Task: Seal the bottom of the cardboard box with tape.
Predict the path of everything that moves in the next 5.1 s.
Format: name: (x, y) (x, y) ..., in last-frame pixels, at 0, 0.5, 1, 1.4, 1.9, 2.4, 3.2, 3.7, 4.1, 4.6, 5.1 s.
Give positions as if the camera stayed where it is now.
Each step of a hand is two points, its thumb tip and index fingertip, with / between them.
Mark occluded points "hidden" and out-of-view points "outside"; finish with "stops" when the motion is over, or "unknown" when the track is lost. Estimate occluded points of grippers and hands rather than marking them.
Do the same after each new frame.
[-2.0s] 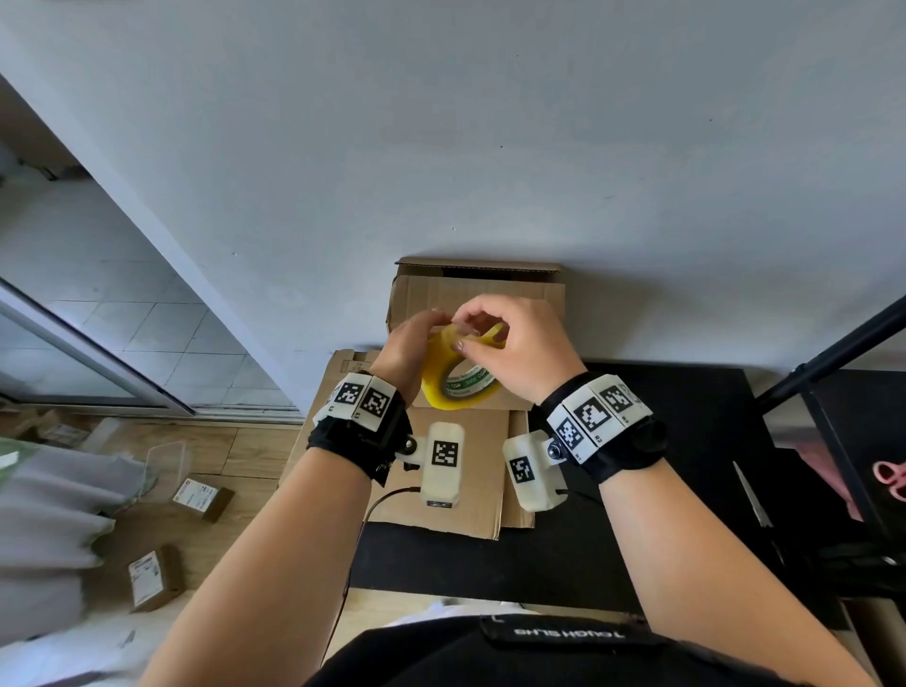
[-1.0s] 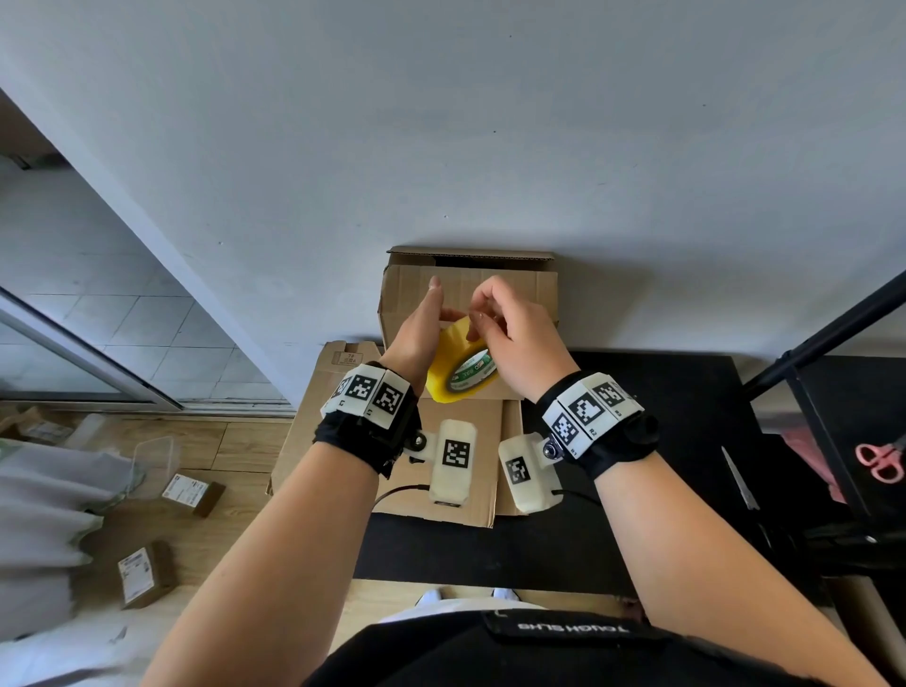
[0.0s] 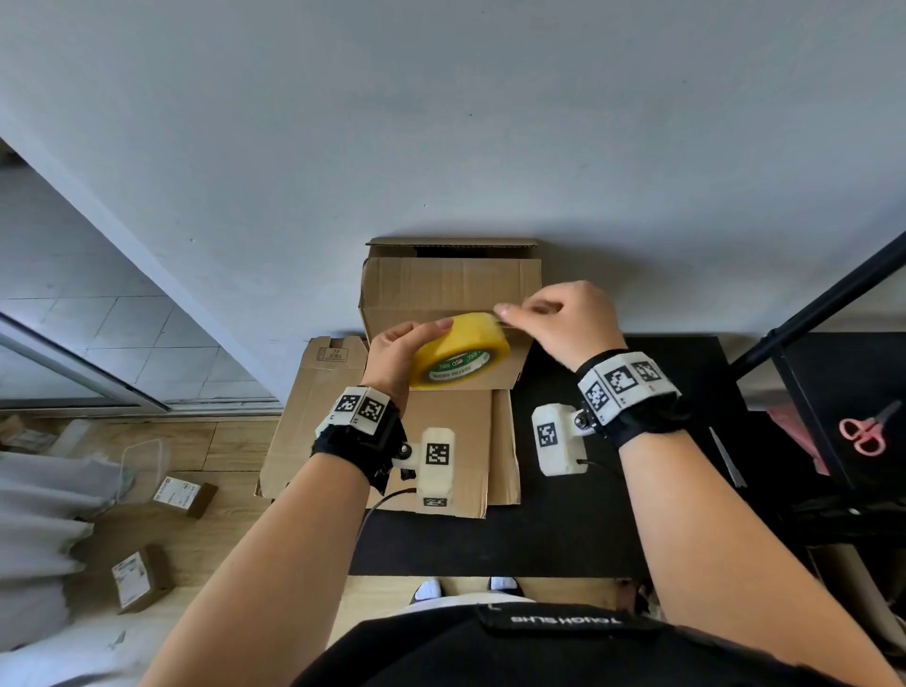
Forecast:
yellow packing tape roll: (459, 351) (449, 350) (489, 379) (481, 389) (479, 412) (494, 422) (493, 425) (498, 424) (518, 429) (660, 425) (694, 431)
black-handled scissors: (739, 483) (739, 483) (739, 483) (739, 483) (739, 483) (739, 483) (739, 483) (739, 483) (739, 483) (748, 477) (715, 479)
left hand: (457, 327)/(443, 339) (433, 307)/(428, 327) (470, 317)/(474, 342) (485, 340)/(447, 381) (479, 395)/(466, 407) (492, 416)/(477, 388) (510, 351)/(509, 275) (525, 334)/(513, 327) (552, 340)/(562, 327) (661, 359)/(679, 345) (694, 359)/(711, 342)
right hand: (503, 305)/(527, 326) (525, 308)/(564, 323) (504, 305)/(531, 310) (581, 294)/(605, 311) (546, 320)/(567, 319) (488, 333)/(500, 305) (487, 344)/(504, 309) (518, 307)/(514, 322) (569, 318)/(582, 306) (724, 500)/(752, 491) (713, 502)/(732, 486)

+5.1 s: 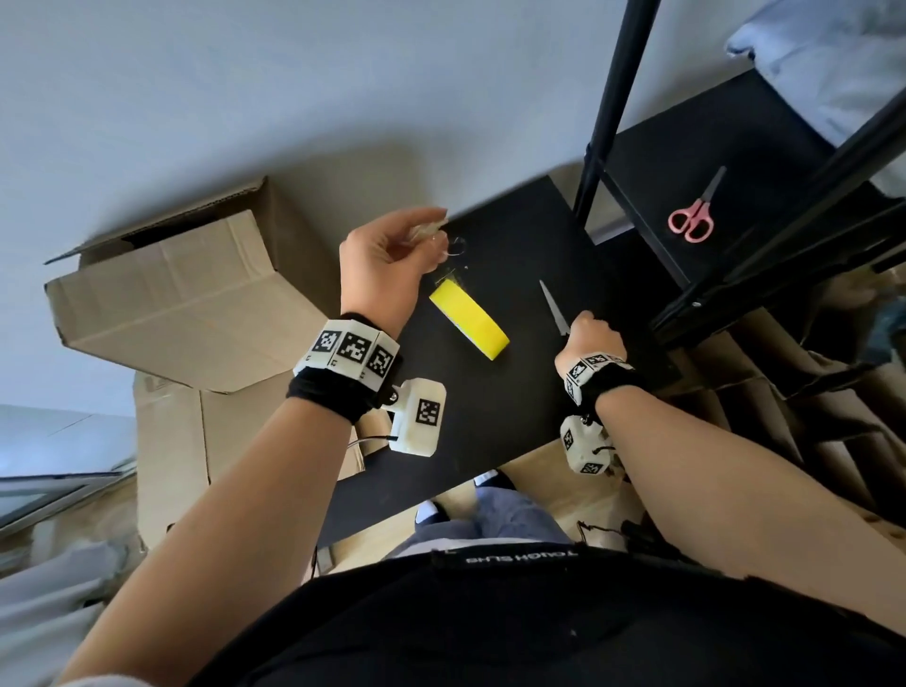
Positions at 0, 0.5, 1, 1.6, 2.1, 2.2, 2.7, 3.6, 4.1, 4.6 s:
yellow packing tape roll: (469, 319) (365, 354) (183, 452) (145, 460) (159, 450) (160, 450) (167, 444) (170, 443) (183, 443) (183, 443)
black-handled scissors: (563, 333) (435, 302) (145, 338) (105, 451) (107, 441) (106, 441) (63, 427) (45, 442) (69, 427) (198, 422)
scrap of clear tape: hidden hidden hidden hidden hidden hidden hidden hidden (98, 357) (185, 373)
left hand: (441, 241)/(444, 214) (331, 253)/(326, 219) (123, 325)/(109, 295) (88, 366)/(77, 339) (109, 356)/(98, 329) (111, 353)/(101, 326) (111, 342)/(95, 316) (112, 340)/(93, 314) (109, 353)/(101, 321) (260, 433)/(159, 360)
right hand: (572, 354)/(587, 329) (447, 333)/(453, 302) (277, 317)/(267, 281) (264, 406)/(256, 365) (256, 407)/(255, 367) (257, 407)/(256, 367) (238, 396)/(238, 359) (239, 399)/(242, 367) (251, 387)/(261, 359) (320, 392)/(335, 384)

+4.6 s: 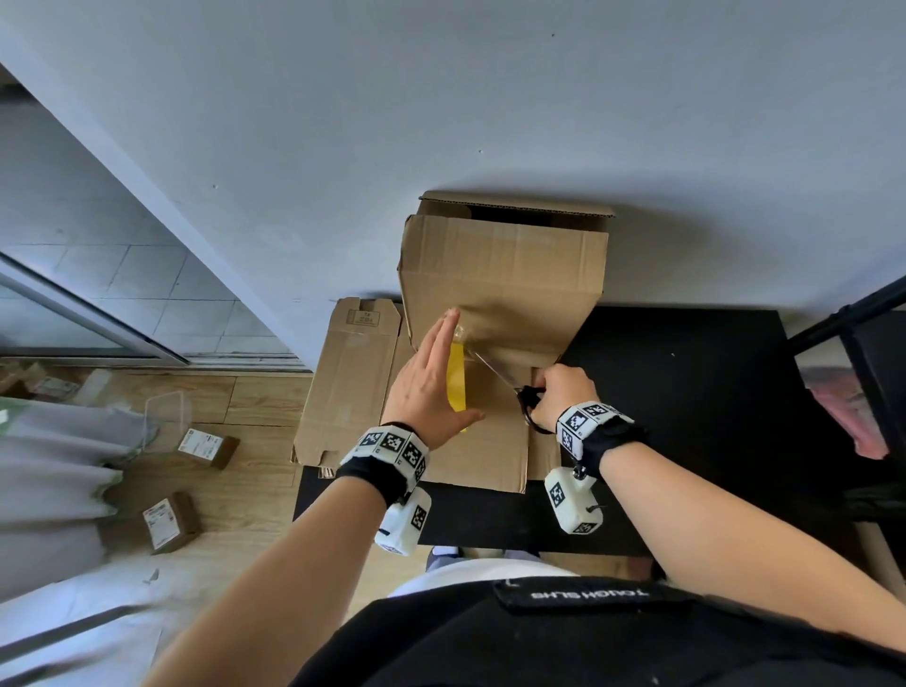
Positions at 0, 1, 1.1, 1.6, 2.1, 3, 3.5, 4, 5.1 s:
yellow packing tape roll: (456, 380) (456, 380) (456, 380) (456, 380) (456, 380) (459, 445) (473, 419) (483, 405) (499, 408)
black-handled scissors: (517, 391) (523, 414) (527, 425) stops
scrap of clear tape: (459, 333) (454, 279) (461, 289) (485, 302) hidden hidden hidden hidden (518, 342)
left hand: (485, 417)/(450, 312) (438, 277)/(427, 250) (450, 296)/(453, 274) (479, 304)/(495, 296) (492, 298)/(495, 330) (414, 358)/(443, 362) (429, 358)/(443, 371) (401, 371)/(425, 354) (490, 314)/(528, 338)
right hand: (525, 403)/(540, 402) (537, 412)/(539, 404) (503, 361)/(509, 377) (489, 309)/(485, 315) (480, 341)/(481, 344) (460, 401)/(453, 404) (479, 371)/(486, 371) (494, 369)/(503, 362) (531, 342)/(531, 345)

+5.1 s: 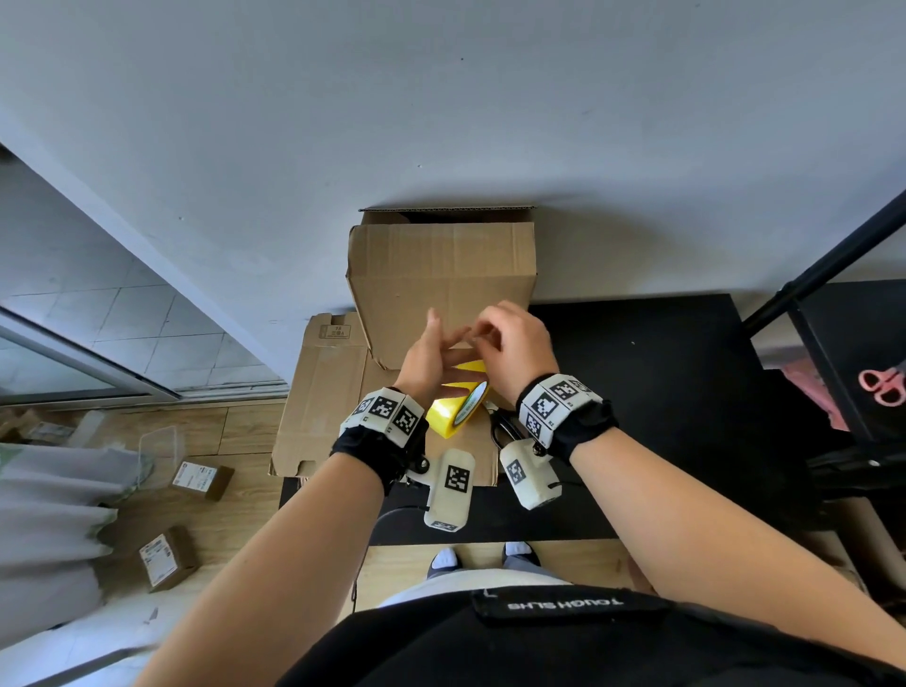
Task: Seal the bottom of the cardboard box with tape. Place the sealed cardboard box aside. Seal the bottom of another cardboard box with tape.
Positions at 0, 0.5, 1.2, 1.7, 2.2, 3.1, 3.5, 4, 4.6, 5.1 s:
scrap of clear tape: (467, 337) (624, 340) (704, 395) (787, 494) (851, 581) (871, 598) hidden hidden hidden hidden
left hand: (436, 312)/(477, 333) (506, 327)/(518, 329) (608, 360)/(623, 367) (713, 414)/(721, 425) (816, 485)/(819, 497) (799, 485)/(801, 497) (789, 476)/(792, 488) (772, 435)/(776, 447) (510, 349)/(519, 344) (422, 388)/(421, 412)
right hand: (480, 336)/(481, 339) (607, 345)/(621, 345) (697, 396)/(709, 399) (798, 476)/(786, 490) (887, 587)/(868, 584) (905, 617)/(879, 603) (893, 614)/(878, 599) (881, 468)/(859, 457) (556, 372)/(544, 363) (476, 393)/(443, 361)

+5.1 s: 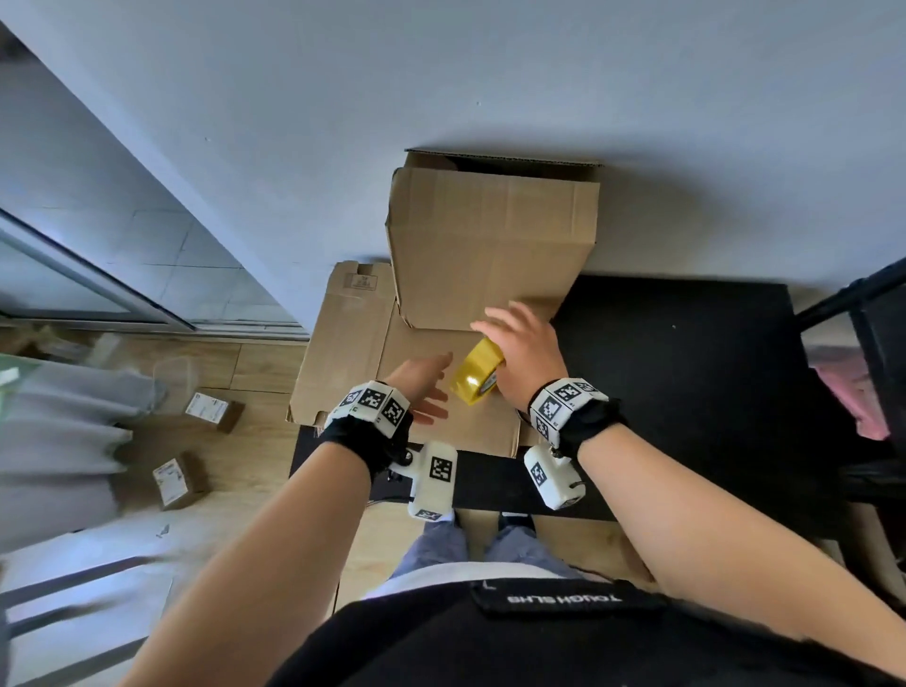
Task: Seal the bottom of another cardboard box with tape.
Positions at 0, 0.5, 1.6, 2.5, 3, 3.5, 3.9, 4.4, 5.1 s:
yellow packing tape roll: (480, 371) (487, 356) (473, 327) (449, 356) (454, 351) (462, 363) (462, 370) stops
left hand: (453, 354)/(448, 378) (439, 352)/(451, 378) (478, 283)/(461, 303) (446, 306)/(449, 319) (443, 288)/(448, 331) (452, 322)/(456, 356) (442, 332)/(454, 363) (454, 328)/(458, 358) (447, 334)/(451, 367)
right hand: (509, 365)/(477, 328) (521, 359)/(509, 335) (517, 303)/(492, 284) (473, 322)/(472, 309) (468, 328)/(467, 310) (477, 355)/(470, 341) (459, 351)/(469, 350) (477, 344)/(479, 346) (466, 346)/(477, 350)

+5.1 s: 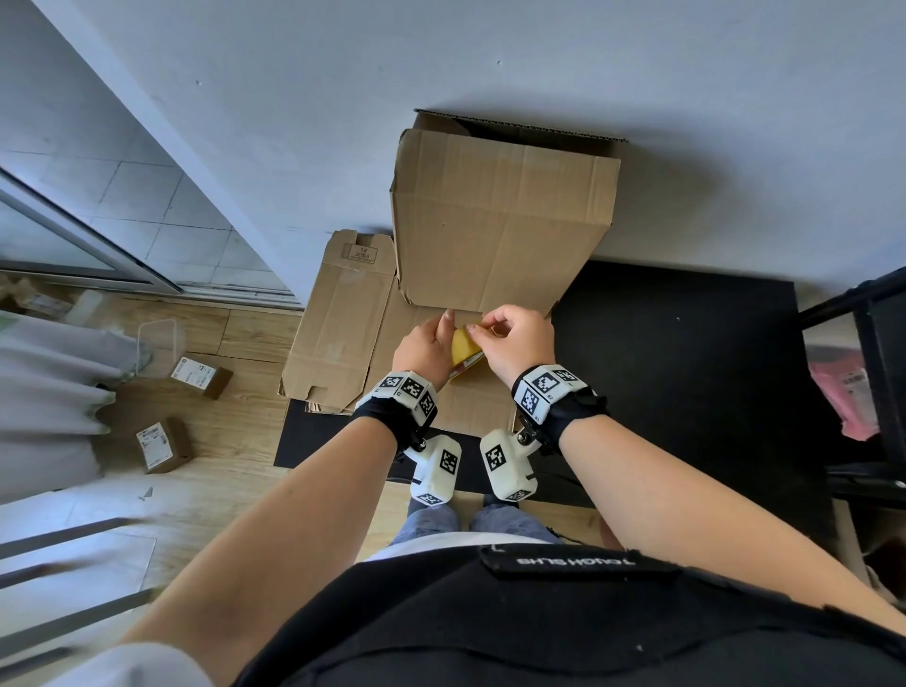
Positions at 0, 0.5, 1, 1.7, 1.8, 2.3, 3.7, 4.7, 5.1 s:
left hand: (447, 312)/(450, 346) (451, 314)/(454, 342) (448, 315)/(452, 343) (450, 317)/(455, 344) (448, 315)/(454, 341) (448, 316)/(452, 343) (456, 316)/(458, 350) (472, 318)/(472, 352) (469, 317)/(471, 350)
right hand: (467, 326)/(478, 331) (477, 327)/(483, 334) (472, 326)/(481, 332) (472, 321)/(485, 334) (472, 321)/(484, 332) (478, 323)/(481, 332) (482, 324)/(488, 324) (492, 323)/(498, 333) (484, 319)/(496, 333)

